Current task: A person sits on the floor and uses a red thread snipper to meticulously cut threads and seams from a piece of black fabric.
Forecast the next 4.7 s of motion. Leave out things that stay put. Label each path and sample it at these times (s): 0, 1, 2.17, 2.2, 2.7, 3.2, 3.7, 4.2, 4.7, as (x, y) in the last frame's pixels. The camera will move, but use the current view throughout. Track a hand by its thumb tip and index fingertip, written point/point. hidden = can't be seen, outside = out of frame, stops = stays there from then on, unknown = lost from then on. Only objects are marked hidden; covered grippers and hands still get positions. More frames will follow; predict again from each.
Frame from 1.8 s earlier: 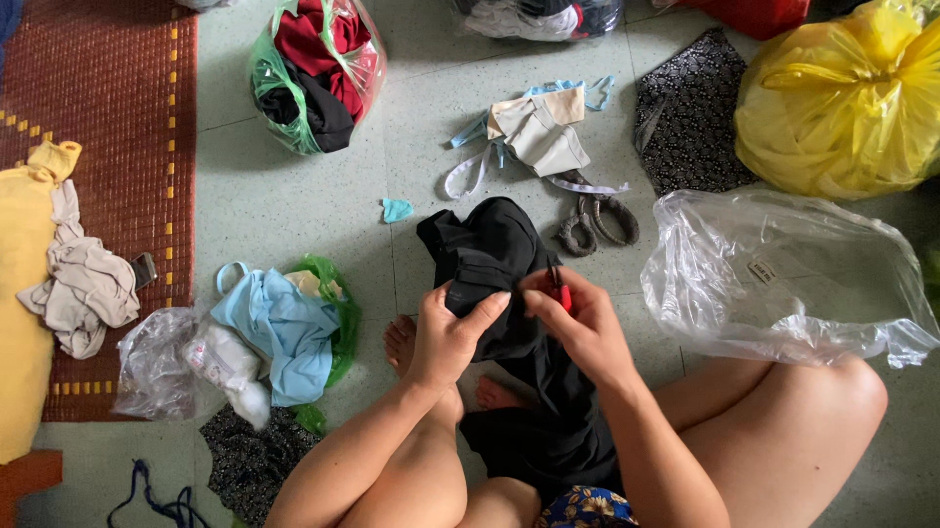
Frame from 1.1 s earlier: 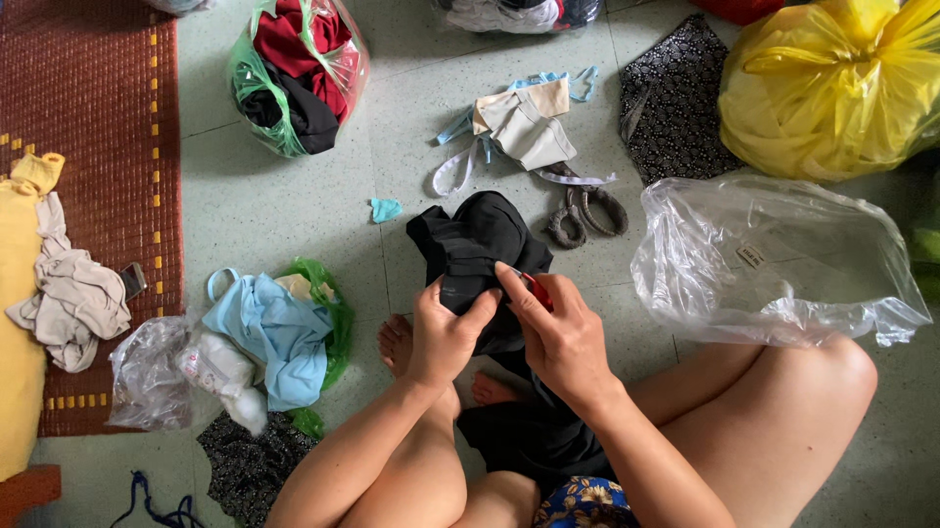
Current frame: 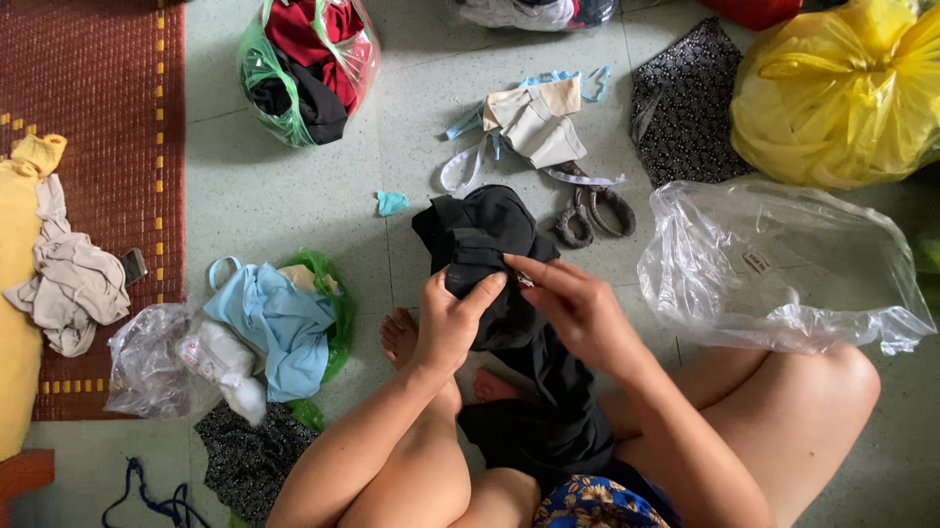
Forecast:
red thread snipper: (529, 282) (538, 297) (540, 298) (548, 301) (547, 310) (537, 262) (517, 294) (521, 296) (511, 275)
left hand: (505, 276)/(496, 280) (501, 276)/(491, 276) (493, 288)/(482, 286) (490, 289)/(480, 286) (493, 287)/(485, 292) (484, 273)/(469, 319) (484, 269)/(471, 314) (502, 290)/(485, 302) (495, 282)/(488, 283)
right hand: (529, 298)/(511, 265) (530, 311)/(531, 268) (537, 296)/(507, 272) (545, 295)/(514, 272) (510, 316)/(516, 273) (498, 288)/(502, 289) (519, 319)/(514, 275) (520, 313)/(507, 277) (510, 288)/(498, 257)

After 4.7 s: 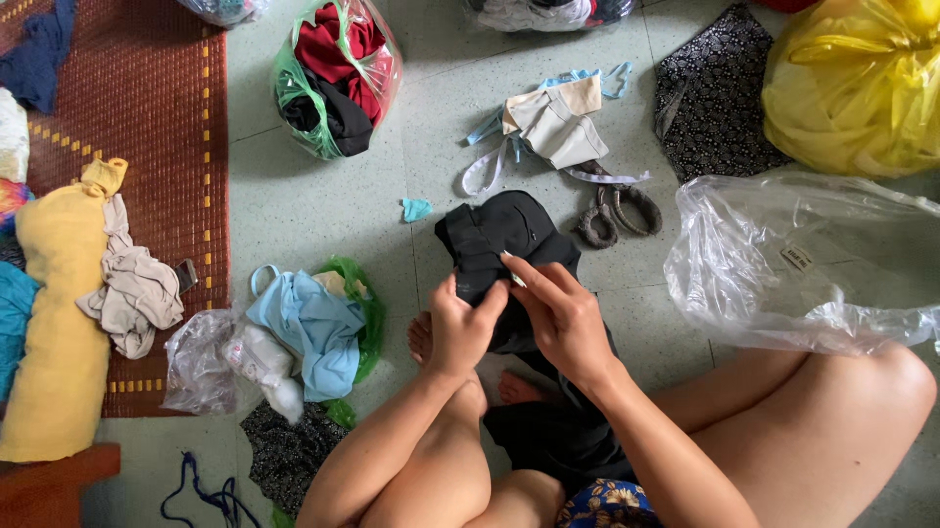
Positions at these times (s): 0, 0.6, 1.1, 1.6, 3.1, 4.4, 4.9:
black fabric garment: (517, 329) (522, 330) (533, 327) (521, 324) (536, 323) (497, 289) (521, 337)
red thread snipper: (521, 280) (522, 280) (546, 290) (537, 289) hidden (531, 249) (513, 249)
left hand: (507, 287)/(501, 288) (501, 276)/(492, 274) (513, 283)/(498, 284) (512, 282)/(500, 280) (509, 252)/(499, 249) (473, 261)/(458, 237) (490, 247)/(487, 248)
right hand: (521, 293)/(508, 263) (521, 286)/(505, 253) (535, 283)/(512, 264) (533, 309)/(525, 266) (527, 270)/(509, 242) (504, 282)/(485, 257) (511, 271)/(517, 249)

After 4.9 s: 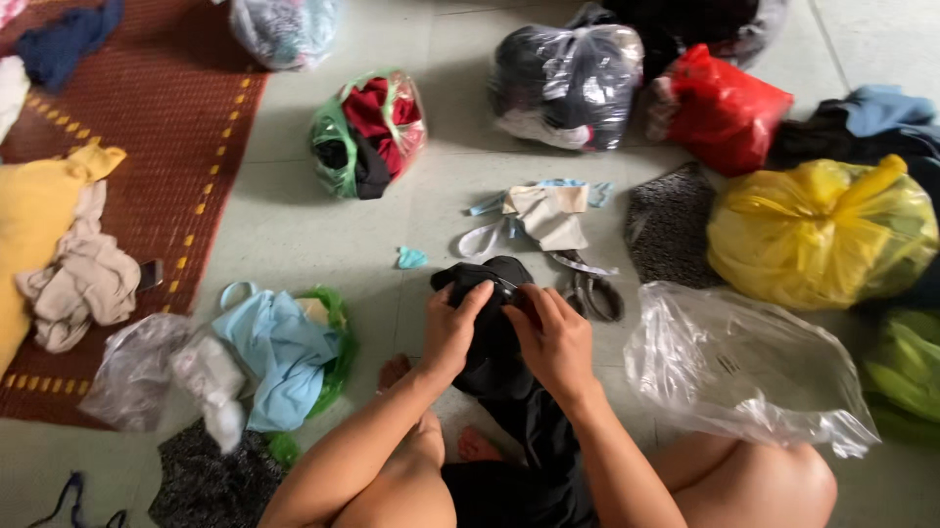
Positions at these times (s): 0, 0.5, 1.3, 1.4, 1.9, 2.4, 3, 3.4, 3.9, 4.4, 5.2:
red thread snipper: (514, 293) (516, 307) (504, 312) (502, 311) (507, 309) (532, 313) (507, 309) (497, 295) (498, 296) (500, 293) (555, 294)
left hand: (497, 287)/(491, 290) (504, 308)/(494, 305) (473, 289)/(466, 308) (475, 289)/(467, 310) (488, 285)/(473, 320) (487, 305)/(480, 305) (493, 303)/(489, 302) (488, 298)/(485, 300) (486, 296)/(481, 298) (487, 295)/(481, 302) (471, 292)/(473, 319)
right hand: (509, 311)/(517, 294) (510, 319)/(514, 302) (502, 321)/(503, 306) (495, 321)/(497, 306) (504, 316)/(503, 302) (513, 326)/(522, 302) (507, 325)/(500, 291) (502, 309)/(498, 277) (496, 304)/(494, 277) (494, 298)/(491, 273) (544, 300)/(564, 251)

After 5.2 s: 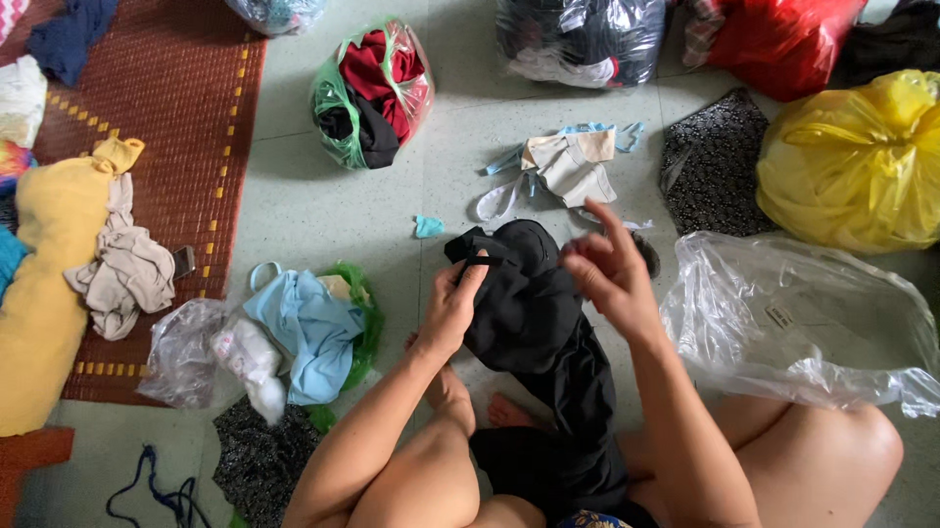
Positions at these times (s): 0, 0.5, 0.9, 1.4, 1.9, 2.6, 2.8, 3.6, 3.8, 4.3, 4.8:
red thread snipper: (579, 258) (552, 270) (542, 284) (533, 291) (535, 274) (556, 261) (585, 255) (529, 273) (520, 274) (566, 313) (539, 291)
left hand: (487, 262)/(492, 290) (505, 283)/(490, 283) (507, 277)/(492, 280) (505, 292)/(488, 292) (503, 283)/(493, 282) (535, 329)/(529, 323) (508, 272)/(496, 285) (504, 287)/(496, 283) (501, 287)/(491, 288) (515, 287)/(499, 291) (519, 279)/(502, 293)
right hand: (566, 267)/(587, 209) (538, 280)/(537, 271) (535, 302)/(532, 264) (524, 304)/(525, 268) (518, 292)/(506, 262) (545, 259)/(538, 227) (571, 273)/(580, 227) (525, 291)/(507, 255) (519, 284)/(506, 252) (536, 295)/(515, 272) (533, 312)/(532, 274)

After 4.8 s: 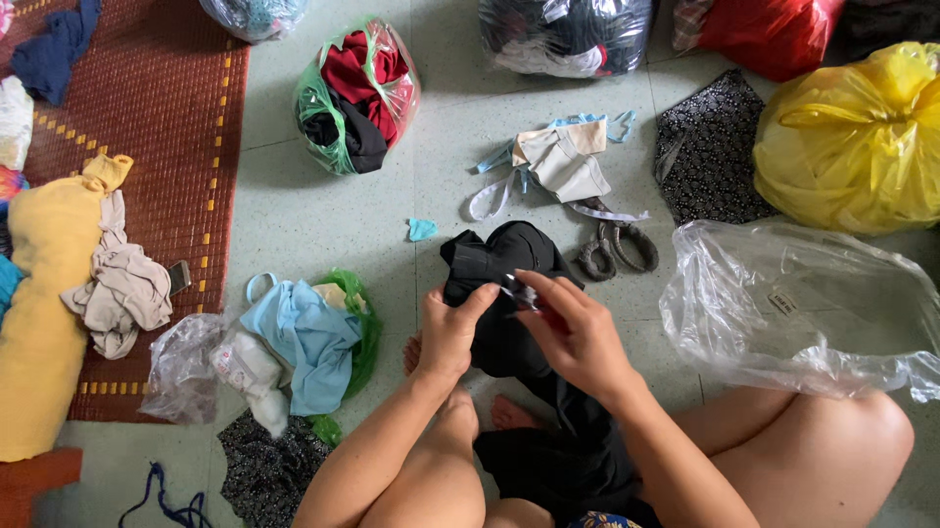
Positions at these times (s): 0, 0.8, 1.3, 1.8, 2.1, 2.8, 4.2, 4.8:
red thread snipper: (529, 299) (503, 280) (510, 279) (515, 291) (508, 282) (506, 280) (515, 296) (518, 277)
left hand: (508, 287)/(491, 302) (490, 278)/(484, 290) (493, 286)/(482, 293) stops
right hand: (523, 321)/(520, 281) (504, 291)/(491, 258) (506, 290)/(496, 259) (517, 300)/(499, 266) (507, 291)/(495, 261) (507, 287)/(493, 262) (515, 311)/(504, 279) (508, 301)/(500, 275)

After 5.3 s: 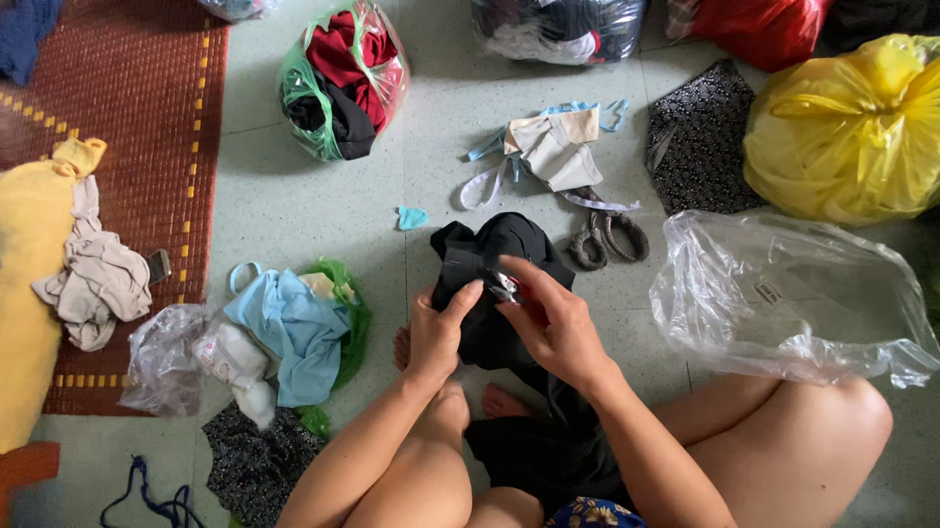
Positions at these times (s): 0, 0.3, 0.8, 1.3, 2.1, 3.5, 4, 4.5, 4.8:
red thread snipper: (513, 292) (543, 308) (540, 268) (513, 299) (508, 291) (516, 277) (514, 257) (497, 258) (490, 262)
left hand: (484, 284)/(474, 317) (492, 268)/(472, 313) (511, 282)/(485, 312) (474, 274)/(471, 317) (494, 292)/(488, 296) (496, 284)/(487, 282) (491, 274)/(487, 271) (483, 267)/(477, 263) (476, 265)/(471, 260)
right hand: (509, 308)/(506, 261) (515, 319)/(519, 296) (513, 289)/(510, 285) (505, 321)/(514, 303) (510, 308)/(513, 293) (512, 301)/(496, 268) (505, 279)/(493, 253) (492, 273)/(482, 247) (494, 268)/(475, 243)

